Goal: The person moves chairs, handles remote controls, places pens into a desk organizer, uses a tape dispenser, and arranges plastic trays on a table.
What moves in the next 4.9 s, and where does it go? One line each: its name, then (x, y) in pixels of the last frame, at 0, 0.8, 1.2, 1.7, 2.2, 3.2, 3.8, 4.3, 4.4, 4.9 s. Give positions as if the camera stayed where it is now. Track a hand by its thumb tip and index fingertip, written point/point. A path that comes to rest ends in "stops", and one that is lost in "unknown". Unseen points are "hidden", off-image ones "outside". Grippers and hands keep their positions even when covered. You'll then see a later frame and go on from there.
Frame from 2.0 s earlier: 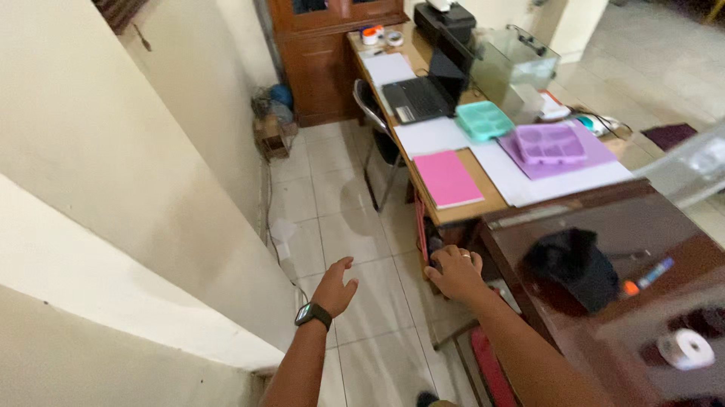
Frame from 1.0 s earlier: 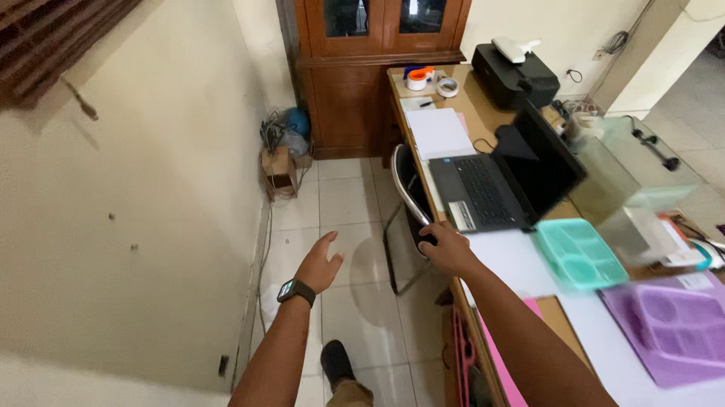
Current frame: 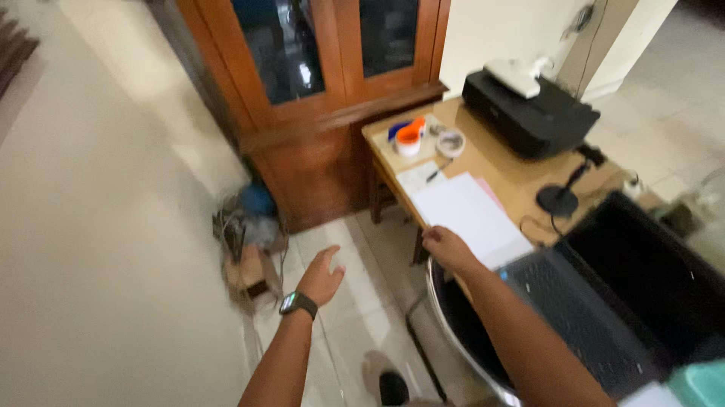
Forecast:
orange and blue tape dispenser: (409, 135) (409, 135) (409, 135) (409, 135) (377, 133) (398, 117) (441, 168) (448, 310) (445, 355) outside
white tape roll: (451, 142) (451, 142) (451, 142) (451, 142) (451, 142) (426, 159) (424, 227) (411, 358) (404, 387) outside
left hand: (342, 267)/(336, 247) (307, 151)/(310, 142) (322, 129)/(325, 120) (346, 124)/(348, 120) (363, 110)/(363, 123) (379, 97)/(386, 99) (407, 135)/(420, 136) (408, 252)/(429, 267) (412, 289)/(431, 308) outside
right hand: (426, 245)/(426, 238) (384, 151)/(388, 152) (371, 130)/(377, 132) (369, 135)/(382, 137) (375, 125)/(378, 121) (406, 132)/(411, 133) (422, 183)/(426, 187) (421, 303)/(425, 303) (416, 331)/(426, 328) outside

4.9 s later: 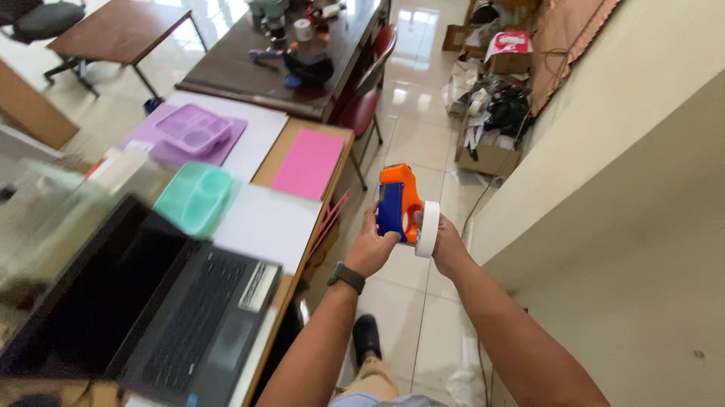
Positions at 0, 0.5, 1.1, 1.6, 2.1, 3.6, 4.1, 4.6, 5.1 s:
orange and blue tape dispenser: (398, 205) (404, 118) (431, 49) (415, 11) outside outside outside outside outside
white tape roll: (428, 228) (439, 124) (480, 46) outside outside outside outside outside outside
left hand: (395, 233)/(376, 199) (402, 128)/(390, 116) (429, 48)/(424, 43) (415, 3)/(415, 11) outside outside outside stops
right hand: (418, 212)/(412, 213) (430, 116)/(423, 127) (469, 47)/(465, 56) (452, 9)/(449, 10) outside outside outside outside outside

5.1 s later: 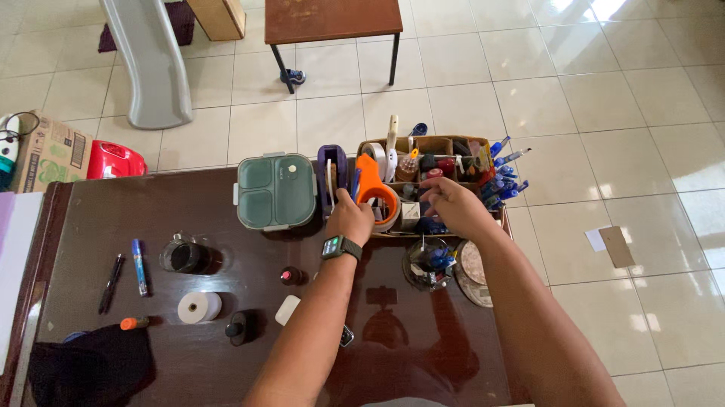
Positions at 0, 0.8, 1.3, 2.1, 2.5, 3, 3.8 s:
black pen: (111, 283) (111, 283) (111, 283) (111, 283) (111, 283) (111, 283) (92, 264)
blue marker: (139, 267) (139, 267) (139, 267) (139, 267) (139, 267) (139, 267) (120, 244)
left hand: (360, 202)/(344, 193) (373, 231)/(344, 204) (281, 321)/(283, 310) outside outside outside outside
right hand: (431, 196)/(423, 185) (412, 213)/(405, 199) (318, 269)/(308, 262) outside outside outside (94, 269)/(108, 260)

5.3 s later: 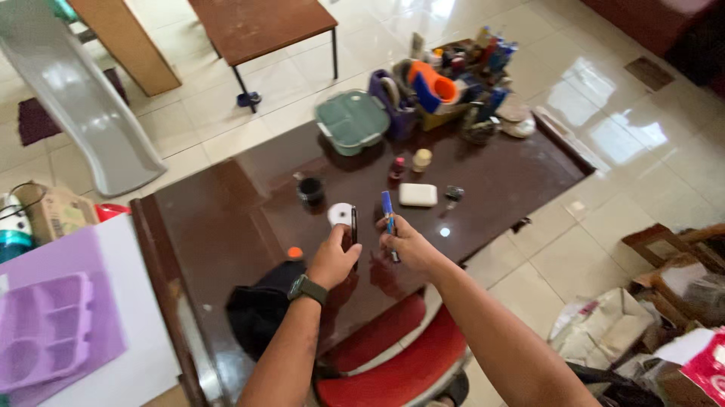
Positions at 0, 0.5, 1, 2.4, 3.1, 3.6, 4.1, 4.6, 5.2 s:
black pen: (353, 230) (484, 230) (501, 197) (466, 125) hidden hidden hidden hidden hidden
blue marker: (390, 224) (549, 236) (585, 200) (512, 66) hidden hidden hidden hidden hidden
left hand: (359, 244)/(350, 228) (529, 238)/(518, 231) (547, 189)/(538, 185) (500, 95)/(493, 90) (499, 101)/(492, 102) (497, 100)/(491, 98) (498, 100)/(491, 98) (506, 102)/(495, 94) (508, 99)/(489, 86)
right hand: (384, 233)/(378, 224) (564, 229)/(552, 226) (602, 195)/(605, 164) (526, 47)/(518, 42) (507, 77)/(495, 82) (501, 81)/(492, 84) (506, 73)/(499, 79) (516, 64)/(507, 69) (516, 58)/(508, 64)

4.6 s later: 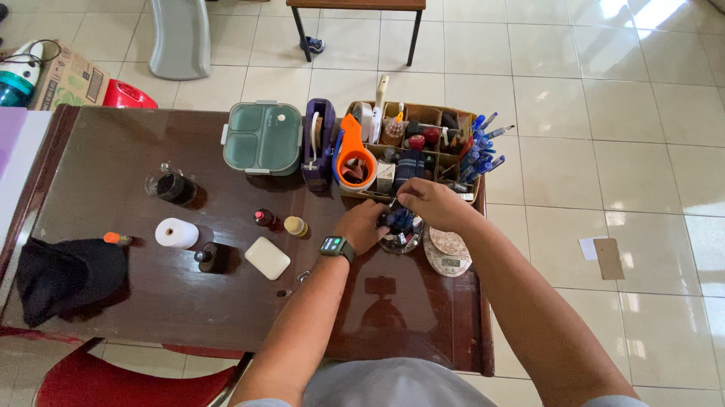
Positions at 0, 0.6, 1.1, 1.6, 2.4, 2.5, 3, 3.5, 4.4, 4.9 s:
left hand: (387, 230)/(387, 212) (373, 232)/(370, 201) (277, 261)/(276, 243) (109, 359)/(109, 339) outside outside outside outside outside outside
right hand: (400, 198)/(402, 194) (398, 191)/(400, 190) (296, 217)/(294, 212) (125, 312)/(117, 305) outside outside outside outside outside outside

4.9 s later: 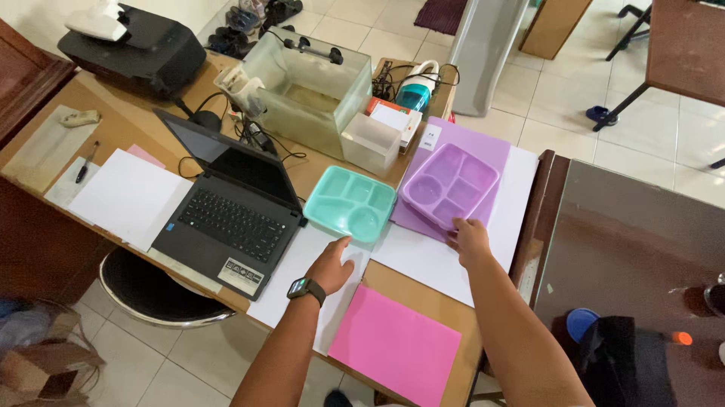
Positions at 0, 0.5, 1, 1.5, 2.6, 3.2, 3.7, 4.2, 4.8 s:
purple compartment tray: (450, 188) (451, 189) (388, 216) (364, 201) (418, 266) outside outside outside outside
teal compartment tray: (350, 203) (350, 203) (350, 203) hidden hidden outside outside outside outside
left hand: (350, 262)/(347, 237) (367, 228)/(364, 209) (341, 218)/(339, 201) (321, 221)/(314, 192) (370, 245)/(378, 221) outside outside outside outside
right hand: (457, 217)/(457, 221) (486, 214)/(485, 213) (430, 197)/(435, 203) (399, 199)/(413, 197) (453, 285)/(453, 279) outside outside outside outside

